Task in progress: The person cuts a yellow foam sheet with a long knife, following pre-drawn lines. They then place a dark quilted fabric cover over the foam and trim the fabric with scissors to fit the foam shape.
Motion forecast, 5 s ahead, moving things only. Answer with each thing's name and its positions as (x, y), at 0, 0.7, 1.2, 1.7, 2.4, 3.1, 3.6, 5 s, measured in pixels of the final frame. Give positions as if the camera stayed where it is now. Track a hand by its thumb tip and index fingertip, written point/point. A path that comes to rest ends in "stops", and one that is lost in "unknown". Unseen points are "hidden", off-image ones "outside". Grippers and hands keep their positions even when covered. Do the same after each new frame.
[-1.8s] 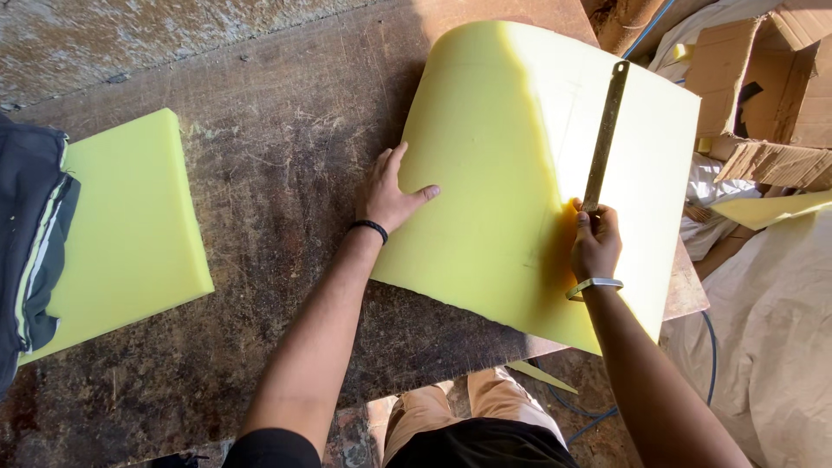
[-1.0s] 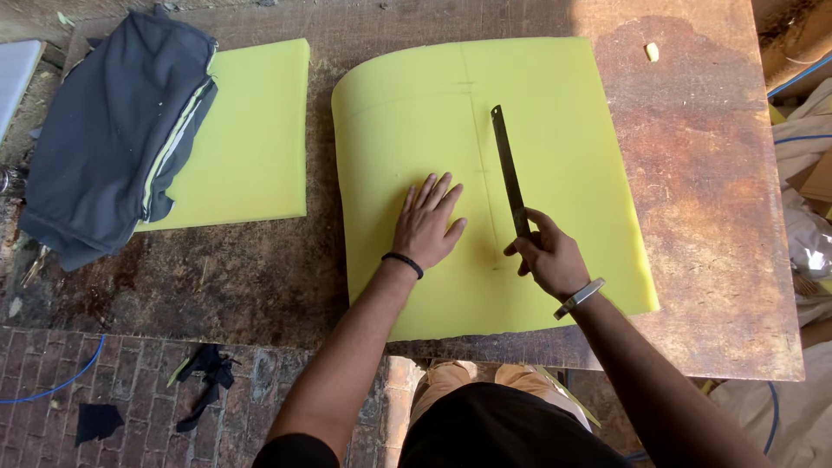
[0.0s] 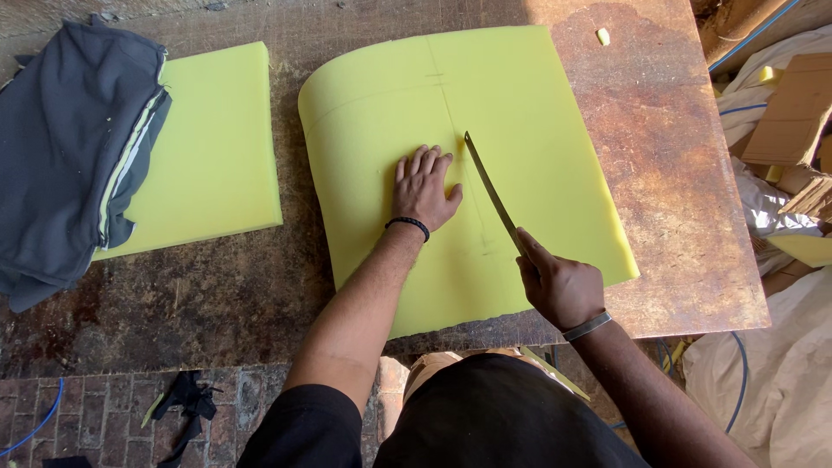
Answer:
long metal blade: (497, 199) (498, 200) (491, 205) (496, 208) (487, 185) (508, 216) (499, 210) (515, 224)
right hand: (522, 260)/(523, 232) (524, 261)/(523, 233) (521, 265)/(520, 238) (524, 272)/(523, 243) (517, 226)/(511, 203) (525, 229)/(516, 218) (535, 228)/(525, 225) (551, 234)/(536, 224)

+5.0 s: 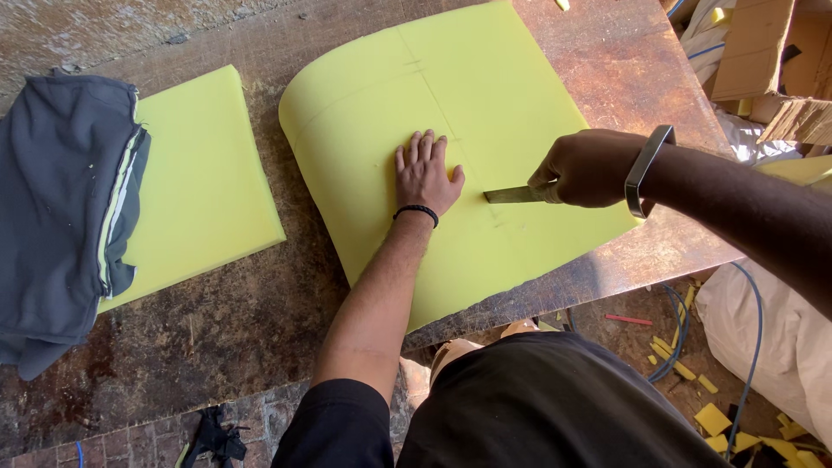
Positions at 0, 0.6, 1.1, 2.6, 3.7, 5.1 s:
curved yellow foam seat pad: (455, 156) (455, 156) (455, 156) (455, 156) (432, 170) (398, 153)
long metal blade: (520, 195) (521, 200) (524, 189) (569, 67) (481, 125) (317, 244)
left hand: (455, 168)/(438, 138) (456, 168)/(439, 136) (456, 168)/(439, 137) (452, 180)/(431, 146) (413, 262)/(362, 253) (318, 329)/(304, 306)
right hand: (558, 197)/(540, 192) (557, 199)/(540, 193) (557, 182)/(544, 179) (583, 132)/(578, 136) (531, 145)/(525, 145) (359, 320)/(355, 322)

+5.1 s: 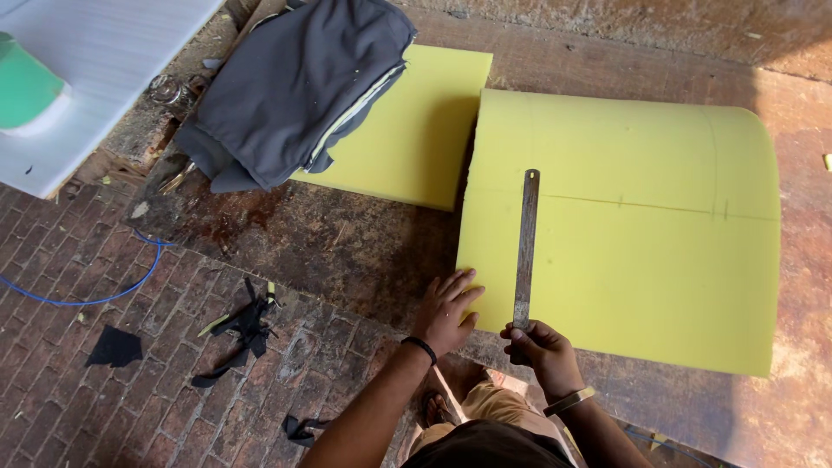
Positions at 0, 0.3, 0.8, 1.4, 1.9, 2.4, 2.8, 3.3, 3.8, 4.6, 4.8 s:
curved yellow foam seat pad: (621, 227) (583, 217) stops
long metal blade: (526, 251) (463, 197) (430, 130) (445, 131) stops
dark quilted fabric seat cover: (299, 88) (299, 88) (332, 81) (323, 56) (383, 131) (591, 257) (606, 273) (638, 249) (608, 235) (617, 207) (623, 223)
left hand: (473, 314)/(478, 289) (418, 273)/(420, 262) (340, 183)/(327, 155) (313, 126)/(320, 133) (364, 240)/(382, 195) (473, 256)/(457, 213) (486, 212)/(464, 183) (510, 60)/(544, 64) (451, 237)/(430, 246) (609, 73)/(592, 26) (521, 186)/(507, 133)
right hand: (516, 333)/(508, 332) (464, 252)/(460, 255) (421, 163)/(441, 161) (305, 124)/(328, 111) (452, 171)/(467, 149) (738, 268)/(791, 228) (740, 346)/(806, 350) outside (730, 290)/(738, 291) (771, 261)/(736, 272) (774, 280)/(752, 278)

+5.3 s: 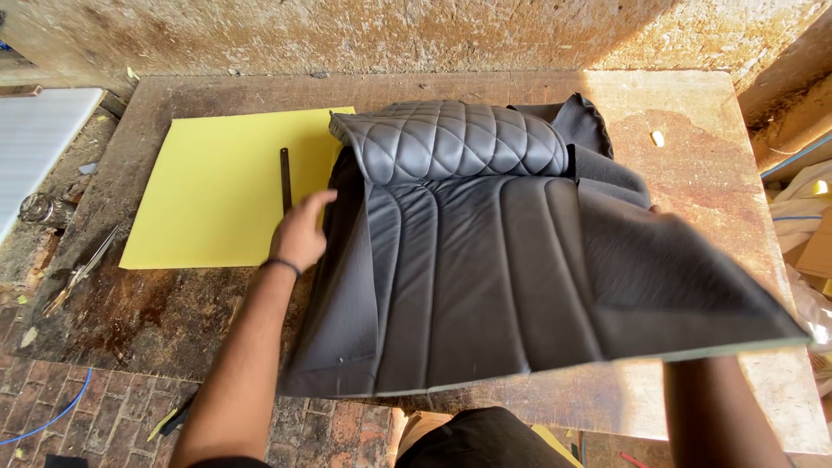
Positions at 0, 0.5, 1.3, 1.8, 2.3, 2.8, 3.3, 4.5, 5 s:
dark quilted fabric seat cover: (487, 254) (462, 125) (477, 190) (458, 111) (469, 162) (467, 171) (465, 182) (211, 18) (441, 239)
left hand: (314, 223)/(333, 191) (300, 119)/(286, 107) (352, 149)/(344, 146) (294, 145)/(279, 134) (387, 240)/(387, 240) (389, 286)/(390, 295) (372, 266)/(383, 269) (432, 178)/(408, 148) (338, 291)/(346, 294)
right hand: (669, 205)/(644, 208) (702, 67)/(661, 64) (605, 175)/(613, 181) (609, 118)/(622, 91) (559, 234)/(561, 232) (555, 274)/(551, 275) (578, 261)/(560, 255) (379, 121)/(337, 117) (559, 140)/(542, 133)

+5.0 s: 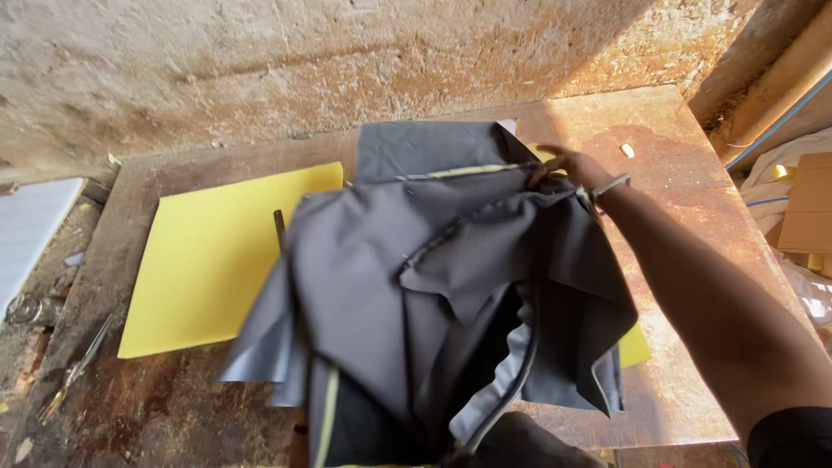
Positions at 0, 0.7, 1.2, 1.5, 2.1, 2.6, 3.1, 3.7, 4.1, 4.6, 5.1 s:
dark quilted fabric seat cover: (449, 292) (502, 330) (490, 333) (482, 334) (479, 325) (503, 356) (464, 292) (387, 127) (438, 216) (467, 200) (467, 200)
left hand: (352, 362)/(358, 360) outside/(382, 464) outside (446, 420)/(430, 390) outside/(528, 452) (415, 332)/(377, 295) (344, 229)/(339, 233) (191, 159)/(160, 133) (367, 396)/(389, 387) outside outside
right hand: (548, 183)/(530, 178) (624, 218)/(625, 213) (617, 274)/(618, 260) (601, 263)/(603, 241) (520, 241)/(517, 240) (528, 322)/(528, 285) (528, 151)/(526, 143) (553, 119)/(546, 112) (518, 313)/(507, 309) outside/(342, 467) outside

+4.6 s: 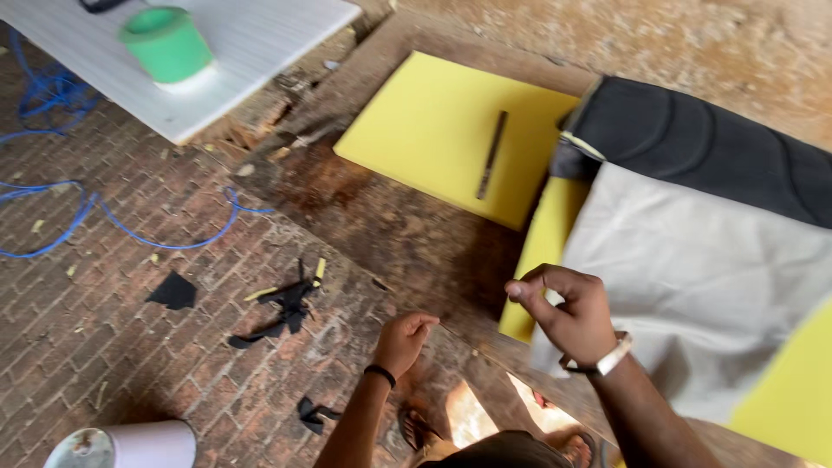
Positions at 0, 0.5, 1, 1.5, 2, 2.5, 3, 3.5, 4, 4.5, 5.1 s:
dark quilted fabric seat cover: (702, 214) (702, 214) (702, 214) (702, 214) (702, 214) (702, 214) (715, 227) (689, 226) (690, 229) (710, 255) (719, 233)
large tailor scissors: (296, 143) (296, 143) (329, 119) (344, 159) (388, 224) (460, 456) (498, 430) (534, 375) (537, 374) (561, 345) (579, 290)
left hand: (428, 324)/(435, 320) (306, 300)/(314, 297) (241, 232)/(247, 232) (250, 199)/(257, 201) (299, 206)/(309, 209) (382, 293)/(394, 299) (537, 333)/(532, 339) (529, 335)/(533, 340) (516, 345)/(516, 346) (518, 358)/(518, 357) (509, 354)/(509, 350)
right hand: (518, 286)/(520, 295) (181, 216)/(179, 222) (288, 129)/(300, 117) (311, 166)/(319, 166) (351, 227)/(348, 245) (401, 453)/outside (453, 462)/outside (485, 410)/(485, 429) (499, 402)/(496, 423) (516, 369)/(510, 381) (547, 302)/(538, 325)

